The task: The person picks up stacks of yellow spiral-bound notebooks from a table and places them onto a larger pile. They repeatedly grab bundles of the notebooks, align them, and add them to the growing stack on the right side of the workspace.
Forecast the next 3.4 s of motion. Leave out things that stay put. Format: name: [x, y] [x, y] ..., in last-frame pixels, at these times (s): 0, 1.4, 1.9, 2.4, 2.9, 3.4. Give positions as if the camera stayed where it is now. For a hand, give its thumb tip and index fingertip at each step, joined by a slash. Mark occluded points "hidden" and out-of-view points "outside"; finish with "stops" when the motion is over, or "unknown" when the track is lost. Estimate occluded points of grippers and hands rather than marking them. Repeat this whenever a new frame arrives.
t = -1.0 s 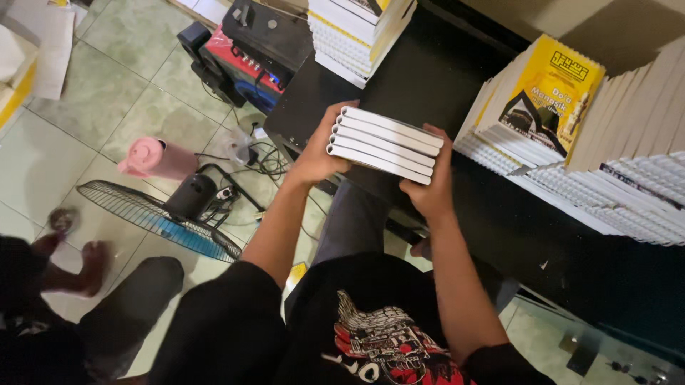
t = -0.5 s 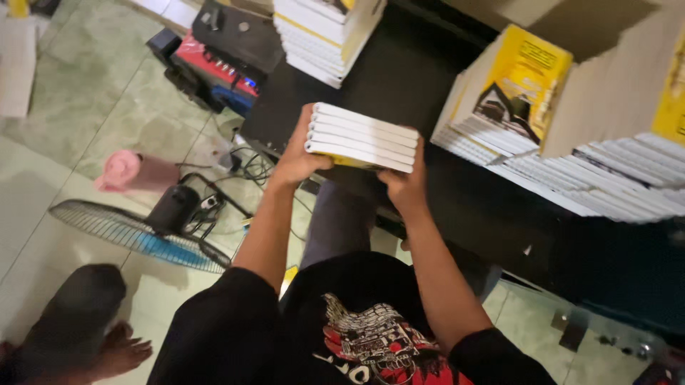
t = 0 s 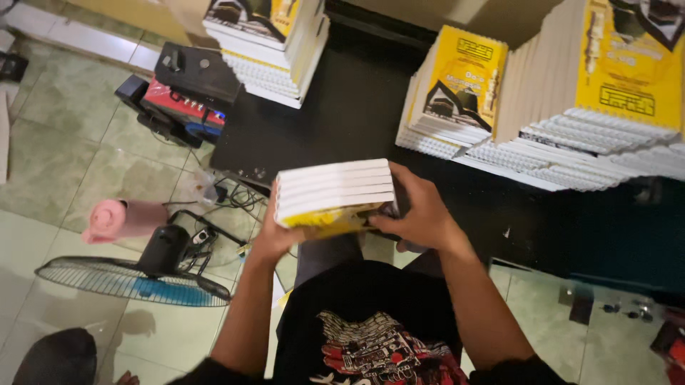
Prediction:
bundle of yellow spiral-bound notebooks: [335, 197] [483, 81] [429, 102] [412, 118] [479, 52] [496, 65]
left hand: [319, 237]/[296, 178] [496, 52]/[495, 52] [392, 88]/[402, 70] [380, 158]/[374, 135] [487, 89]/[418, 111] [508, 93]/[436, 104]
right hand: [373, 228]/[381, 171] [478, 150]/[464, 139] [474, 151]/[460, 141] [473, 198]/[448, 187] [445, 218]/[445, 208] [453, 217]/[446, 208]

